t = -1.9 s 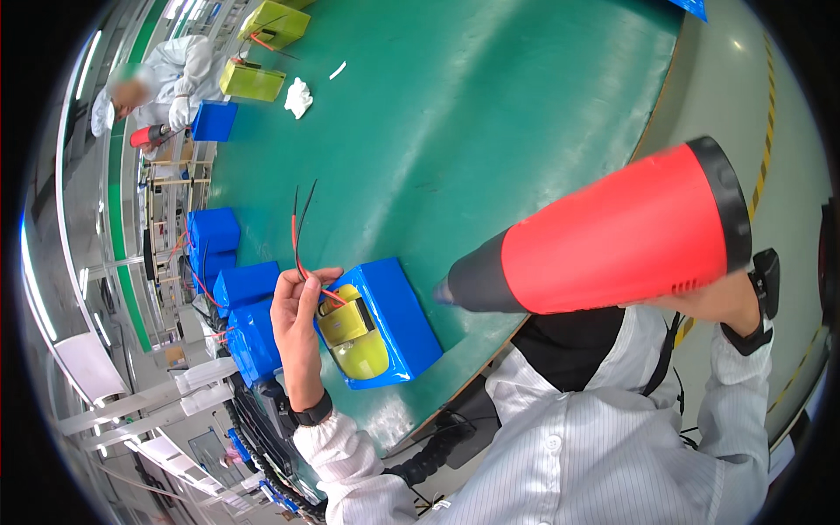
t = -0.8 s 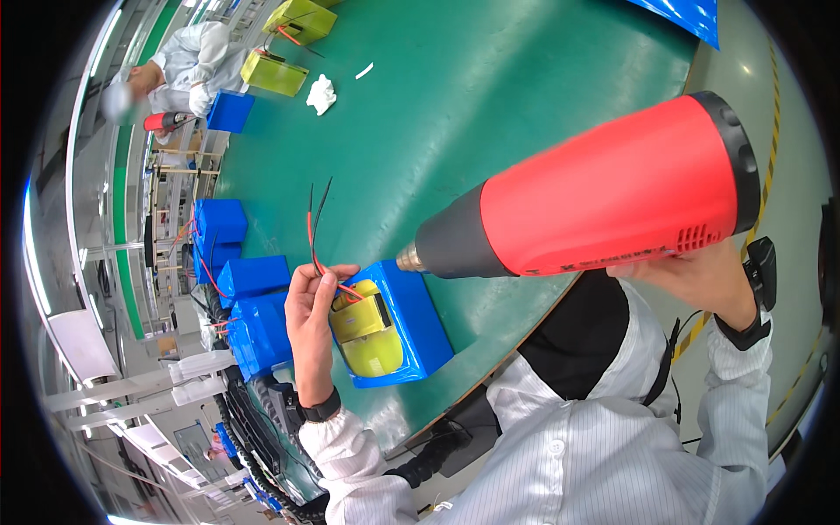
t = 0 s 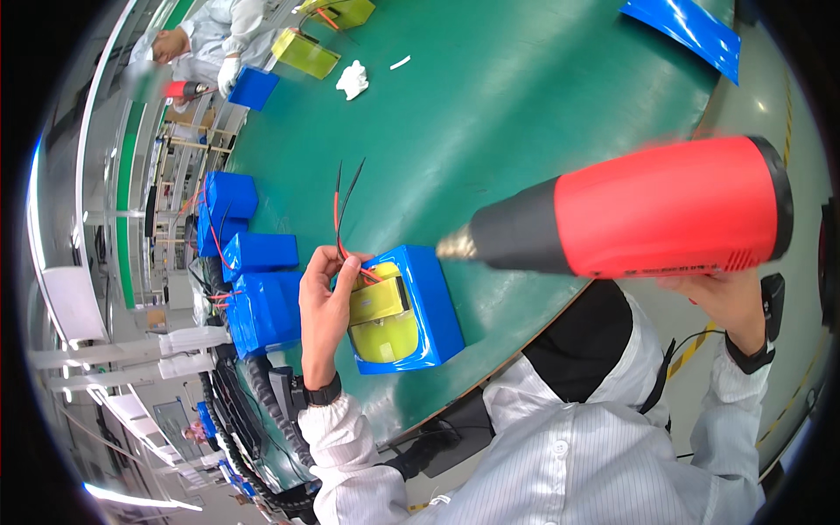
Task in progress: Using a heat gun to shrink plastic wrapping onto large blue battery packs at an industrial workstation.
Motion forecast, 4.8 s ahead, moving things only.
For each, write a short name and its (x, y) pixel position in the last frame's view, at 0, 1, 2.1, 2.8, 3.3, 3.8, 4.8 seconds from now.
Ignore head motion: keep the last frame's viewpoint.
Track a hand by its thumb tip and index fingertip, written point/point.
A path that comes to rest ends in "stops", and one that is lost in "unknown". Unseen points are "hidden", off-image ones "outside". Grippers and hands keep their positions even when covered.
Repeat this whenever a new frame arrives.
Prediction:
red and black heat gun: (643, 213) (544, 206) (391, 203) (473, 418) (518, 352) (718, 166) (710, 321)
blue-wrapped yellow battery pack with wires: (403, 311) (389, 347) (373, 361) (371, 364) (381, 355) (399, 336) (412, 321)
left hand: (354, 257)/(356, 257) (338, 367)/(344, 354) (376, 402)/(350, 386) (376, 401)/(348, 387) (393, 393)/(356, 381) (434, 384)/(403, 392) (429, 390)/(420, 384)
right hand: (656, 282)/(664, 251) (625, 334)/(612, 262) (524, 369)/(457, 287) (474, 435)/(435, 376) (530, 453)/(535, 362) unknown

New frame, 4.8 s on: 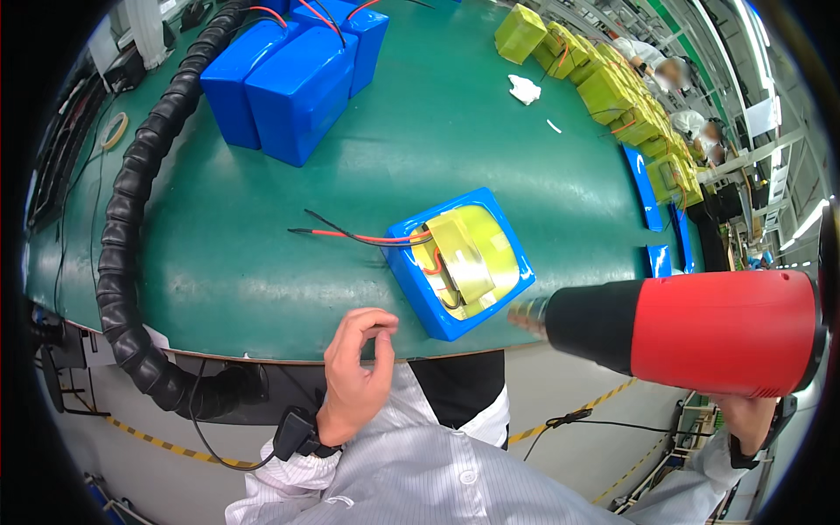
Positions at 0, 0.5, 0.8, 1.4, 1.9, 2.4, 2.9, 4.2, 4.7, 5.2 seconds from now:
red and black heat gun: (706, 332) (701, 330) (693, 331) (701, 323) (693, 332) (697, 342) (712, 327) (762, 404) (700, 354) (667, 339)
blue-wrapped yellow battery pack with wires: (461, 264) (461, 264) (461, 264) (457, 260) (477, 245) (503, 274) (518, 279) (521, 282) (524, 278) (530, 280)
left hand: (382, 333)/(388, 321) (381, 335)/(386, 316) (383, 336)/(385, 315) (426, 340)/(413, 308) (419, 283)/(414, 240) (441, 351)/(438, 308) (470, 381)/(464, 306) (514, 201)/(521, 193) (477, 254)/(486, 229) (454, 333)/(507, 266)
right hand: (712, 357)/(718, 336) (697, 383)/(710, 354) (685, 380)/(700, 356) (696, 378)/(708, 354) (683, 392)/(703, 359) (686, 395)/(708, 368) (705, 379)/(724, 349) (747, 425)/(737, 407) (690, 380)/(669, 363) (662, 365)/(638, 349)

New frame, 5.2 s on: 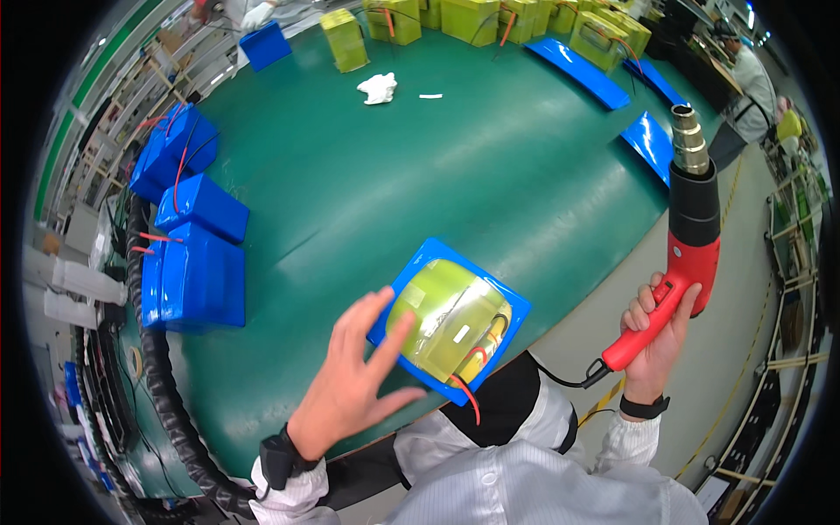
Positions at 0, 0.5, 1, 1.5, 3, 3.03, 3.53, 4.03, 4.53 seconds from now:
red and black heat gun: (693, 249) (674, 260) (665, 262) (662, 263) (681, 268) (682, 268) (754, 178) (760, 135) (740, 202)
blue-wrapped yellow battery pack with wires: (449, 319) (461, 311) (475, 301) (489, 305) (360, 270) (358, 269) (381, 280) (408, 284) (408, 284)
left hand: (418, 395)/(415, 321) (457, 424)/(487, 378) (490, 376)/(493, 322) (486, 398)/(488, 313) (312, 250)/(311, 217) (311, 242)/(311, 214) (352, 321)/(321, 268) (419, 377)/(334, 306) (396, 383)/(359, 350)
right hand: (702, 285)/(661, 281) (684, 287)/(640, 286) (675, 286)/(632, 285) (673, 286)/(632, 283) (683, 293)/(649, 285) (684, 293)/(651, 284) (768, 218)/(746, 203) (790, 200)/(777, 156) (775, 207)/(761, 90)

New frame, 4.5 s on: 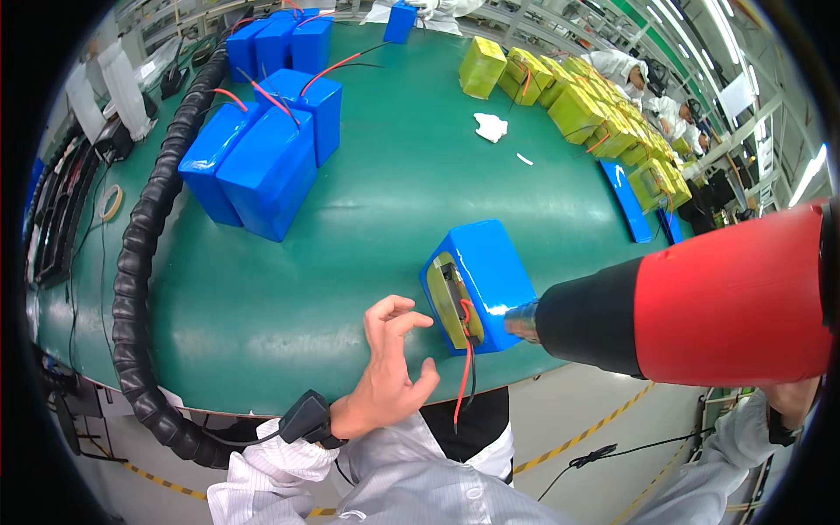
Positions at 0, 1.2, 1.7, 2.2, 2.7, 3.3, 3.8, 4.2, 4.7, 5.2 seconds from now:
red and black heat gun: (715, 308) (702, 214) (697, 172) (685, 166) (708, 216) (720, 327) (655, 350) (636, 355) (565, 393) (554, 383)
blue-wrapped yellow battery pack with wires: (479, 286) (479, 286) (479, 286) (479, 286) (481, 289) (471, 286) (496, 292) (470, 303) (435, 294) (385, 283)
left hand: (424, 363)/(425, 319) (412, 339)/(405, 284) (421, 337)/(427, 276) (432, 273)/(431, 220) (450, 285)/(462, 246) (481, 354)/(487, 232) (482, 347)/(509, 231) (413, 363)/(477, 222) (345, 358)/(432, 192) (302, 348)/(364, 189)
right hand: (732, 310)/(745, 267) (723, 308)/(751, 217) (725, 262)/(739, 186) (704, 251)/(718, 169) (727, 282)/(738, 232) (720, 352)/(693, 343) (656, 369)/(632, 360) (640, 374)/(618, 369) (571, 419)/(577, 399) (571, 411)/(566, 401)

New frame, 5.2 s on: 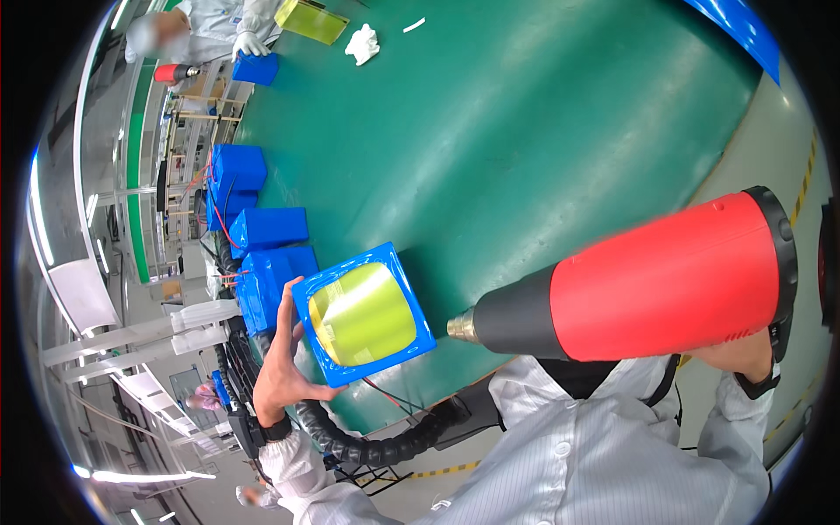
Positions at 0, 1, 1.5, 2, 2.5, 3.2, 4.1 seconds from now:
red and black heat gun: (643, 286) (626, 279) (611, 232) (582, 179) (560, 164) (469, 136) (548, 90)
right hand: (678, 330)/(675, 306) (672, 327)/(673, 283) (638, 301)/(641, 245) (606, 271)/(610, 208) (584, 262)/(588, 187) (529, 235)/(512, 149) (600, 196)/(595, 115)

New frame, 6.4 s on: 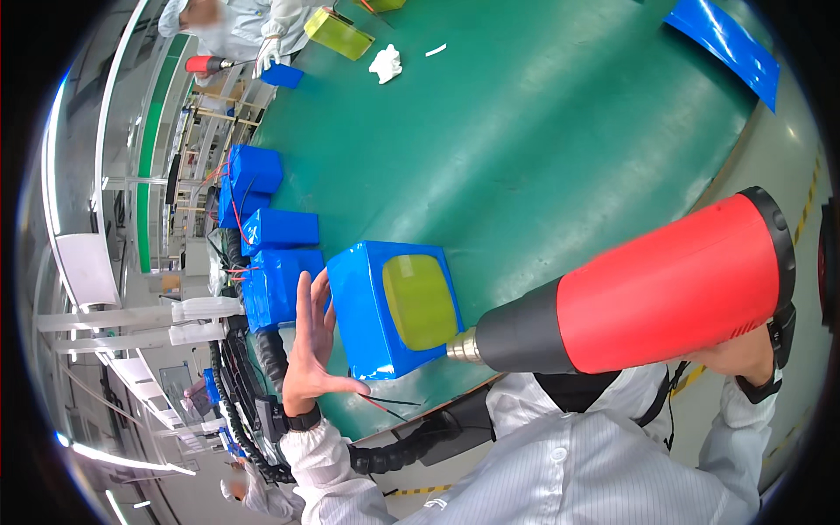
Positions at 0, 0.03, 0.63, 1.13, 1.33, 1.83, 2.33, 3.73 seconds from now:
red and black heat gun: (646, 291) (647, 292) (653, 312) (640, 309) (642, 298) (640, 247) (625, 244) hidden
blue-wrapped yellow battery pack with wires: (396, 310) (396, 310) (395, 310) (396, 308) (393, 311) (397, 310) (378, 321) (372, 323)
left hand: (371, 401)/(302, 270) (370, 400)/(303, 269) (382, 394)/(305, 260) (359, 341)/(316, 262) (372, 353)/(352, 306) (387, 343)/(342, 277) (310, 308)/(348, 280) (310, 327)/(344, 295)
right hand: (661, 362)/(660, 326) (662, 359)/(660, 325) (674, 340)/(666, 324) (644, 373)/(652, 338) (648, 368)/(657, 332) (641, 320)/(649, 291) (634, 315)/(640, 292) unknown

